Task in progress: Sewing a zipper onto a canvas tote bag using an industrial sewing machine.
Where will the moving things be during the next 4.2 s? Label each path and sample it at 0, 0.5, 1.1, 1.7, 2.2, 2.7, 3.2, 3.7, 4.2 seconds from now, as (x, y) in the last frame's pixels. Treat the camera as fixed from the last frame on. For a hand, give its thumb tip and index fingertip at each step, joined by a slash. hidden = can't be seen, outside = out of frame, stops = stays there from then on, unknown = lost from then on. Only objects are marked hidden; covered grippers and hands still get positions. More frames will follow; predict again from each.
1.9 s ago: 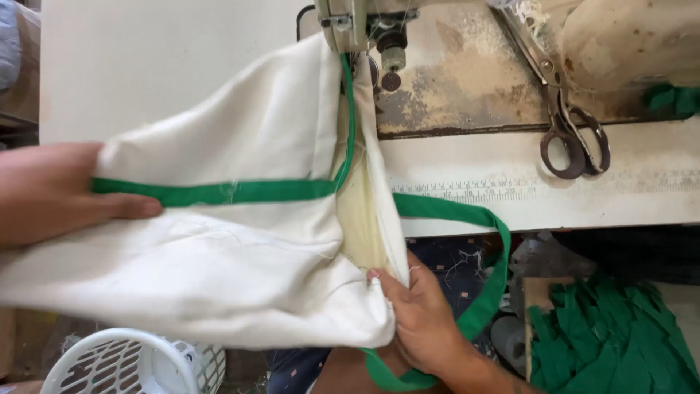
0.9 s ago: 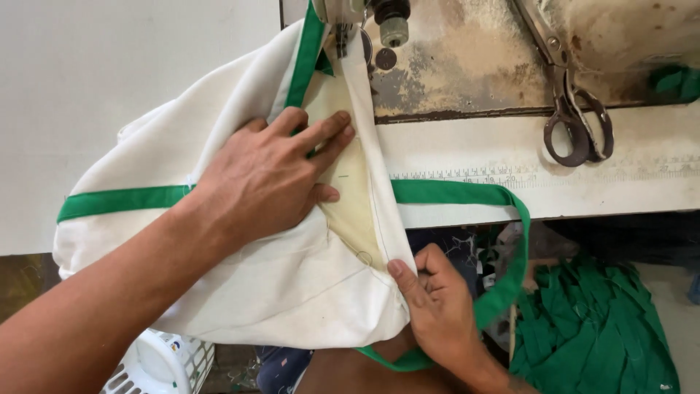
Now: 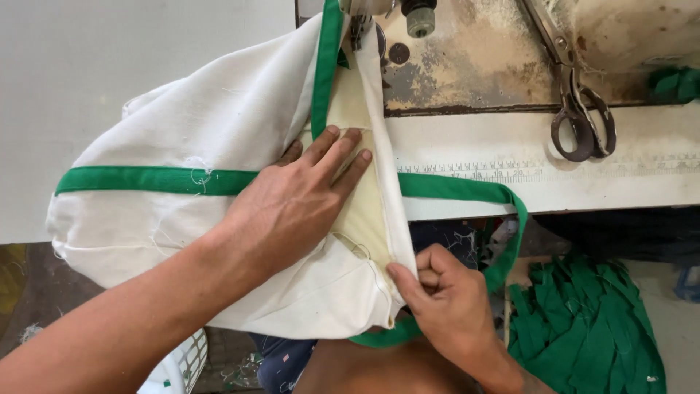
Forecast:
white canvas tote bag with green straps and zipper: (241, 192) (237, 196) (242, 179) (231, 181) (234, 170) (241, 150) (231, 138) (229, 159) (236, 159)
left hand: (323, 193)/(366, 148) (344, 200)/(360, 155) (370, 166)/(375, 109) (359, 175)/(368, 118) (360, 192)/(368, 112) (350, 156)/(362, 88) (350, 144)/(356, 72) (351, 167)/(371, 130) (355, 165)/(370, 127)
right hand: (394, 268)/(425, 291) (384, 292)/(384, 296) (392, 148)/(392, 110) (373, 168)/(367, 116) (375, 165)/(370, 108) (377, 142)/(369, 85) (460, 148)/(460, 104) (353, 247)/(395, 224) (389, 269)/(402, 281)

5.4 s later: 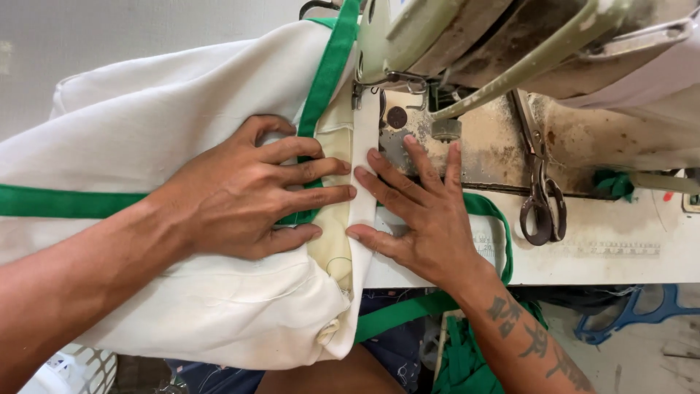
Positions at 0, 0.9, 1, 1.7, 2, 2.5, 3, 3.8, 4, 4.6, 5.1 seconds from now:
white canvas tote bag with green straps and zipper: (197, 202) (194, 200) (195, 202) (194, 158) (186, 166) (216, 200) (232, 223) (214, 221) (226, 228) (229, 221) (234, 219)
left hand: (320, 233)/(353, 194) (314, 238)/(360, 185) (314, 240)/(356, 192) (310, 200)/(354, 160) (290, 132)/(221, 128) (247, 225)/(196, 198) (280, 233)/(290, 218) (290, 338)/(330, 292) (312, 356)/(331, 298) (308, 326)/(322, 305) (311, 324)/(323, 308)
right hand: (353, 228)/(359, 174) (353, 235)/(358, 184) (353, 238)/(357, 185) (354, 209)/(358, 153) (366, 199)/(374, 136) outside (384, 300)/(364, 263) (323, 342)/(316, 318) (345, 356)/(325, 358) (335, 363)/(321, 325) (332, 326)/(323, 347)

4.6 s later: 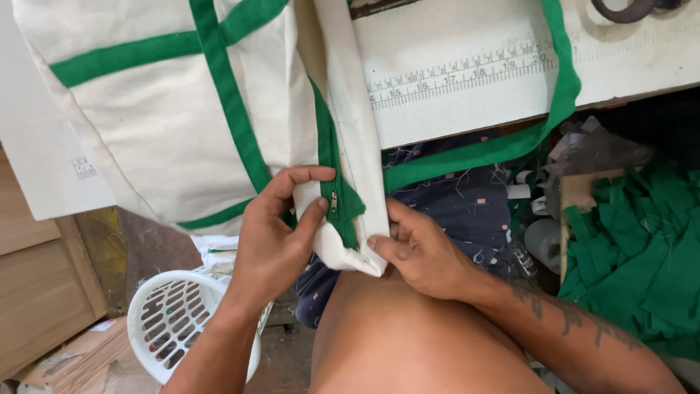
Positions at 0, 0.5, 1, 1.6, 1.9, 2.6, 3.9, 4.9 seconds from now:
white canvas tote bag with green straps and zipper: (213, 109) (211, 104) (212, 95) (212, 105) (223, 120) (202, 113) (202, 106) (191, 91)
left hand: (322, 199)/(331, 178) (321, 195)/(324, 176) (298, 138)/(278, 59) (222, 29)/(214, 8) outside (284, 0)/(267, 10) (297, 40)/(291, 24) (326, 75)/outside
right hand: (371, 238)/(355, 207) (360, 204)/(361, 228) (358, 208)/(372, 237) (327, 219)/(355, 252) (344, 215)/(361, 249) (352, 212)/(379, 245) (353, 210)/(370, 240) (362, 153)/(397, 119)

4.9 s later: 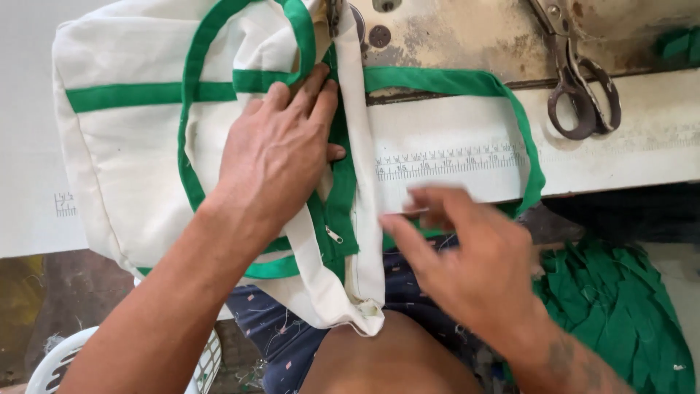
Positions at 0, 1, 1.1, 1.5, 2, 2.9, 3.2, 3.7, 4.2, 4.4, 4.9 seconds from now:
white canvas tote bag with green straps and zipper: (219, 148) (211, 136) (213, 138) (210, 131) (206, 134) (208, 126) (209, 128) (208, 131) (201, 127) (203, 129) (209, 127)
left hand: (344, 148)/(330, 83) (352, 159)/(340, 70) (352, 157)/(341, 69) (353, 155)/(339, 70) (300, 99)/(279, 47) (340, 126)/(333, 73) (336, 132)/(332, 76) (342, 133)/(332, 78) (340, 133)/(317, 86) (341, 136)/(319, 88) (339, 134)/(333, 67)
right hand: (383, 221)/(415, 195) (359, 189)/(366, 189) (360, 190)/(367, 188) (364, 166)/(386, 183) (352, 139)/(338, 74) (350, 140)/(367, 32) (404, 100)/(372, 77) (356, 128)/(343, 73) (355, 129)/(342, 64) (355, 129)/(339, 74) (356, 126)/(340, 64)

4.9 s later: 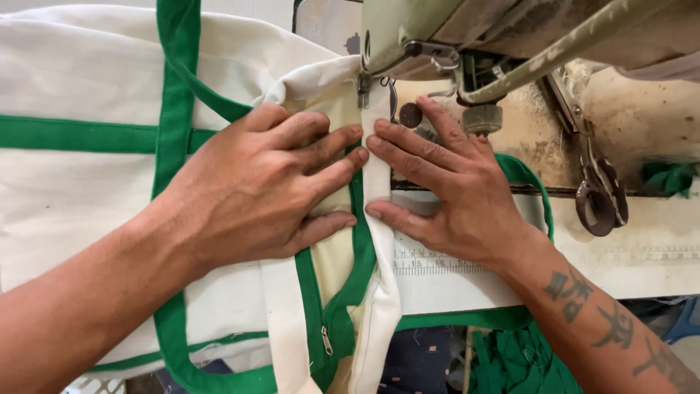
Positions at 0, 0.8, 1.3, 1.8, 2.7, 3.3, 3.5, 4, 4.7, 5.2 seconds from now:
white canvas tote bag with green straps and zipper: (191, 192) (187, 179) (179, 179) (184, 194) (204, 250) (206, 239) (205, 242) (206, 254) (200, 250) (195, 231)
left hand: (359, 224)/(364, 146) (355, 189)/(365, 112) (352, 183)/(366, 108) (347, 186)/(366, 110) outside/(344, 322) (377, 336)/(377, 263) (349, 315)/(370, 260) (335, 321)/(367, 261) (379, 239)/(359, 218) (369, 280)/(361, 205)
right hand: (371, 206)/(371, 143) (371, 177)/(371, 108) (686, 170)/(690, 157) unknown

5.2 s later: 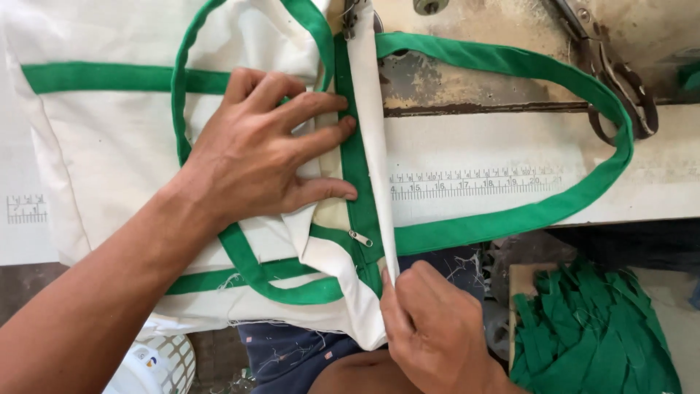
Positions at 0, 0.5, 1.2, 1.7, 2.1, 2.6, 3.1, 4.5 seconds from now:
white canvas tote bag with green straps and zipper: (202, 153) (208, 145) (206, 127) (207, 132) (203, 129) (201, 122) (202, 151) (195, 123)
left hand: (363, 196)/(349, 126) (366, 196)/(365, 106) (367, 170)/(355, 112) (368, 166)/(355, 103) (367, 138)/(345, 60) (362, 151)/(353, 99) (352, 202)/(357, 149) (360, 138)/(344, 69)
right hand: (389, 279)/(415, 312) (370, 300)/(373, 301) (445, 25)/(448, 30) (365, 125)/(359, 52) (368, 130)/(363, 39) (399, 241)/(434, 237) (385, 300)/(410, 330) (361, 177)/(356, 90)

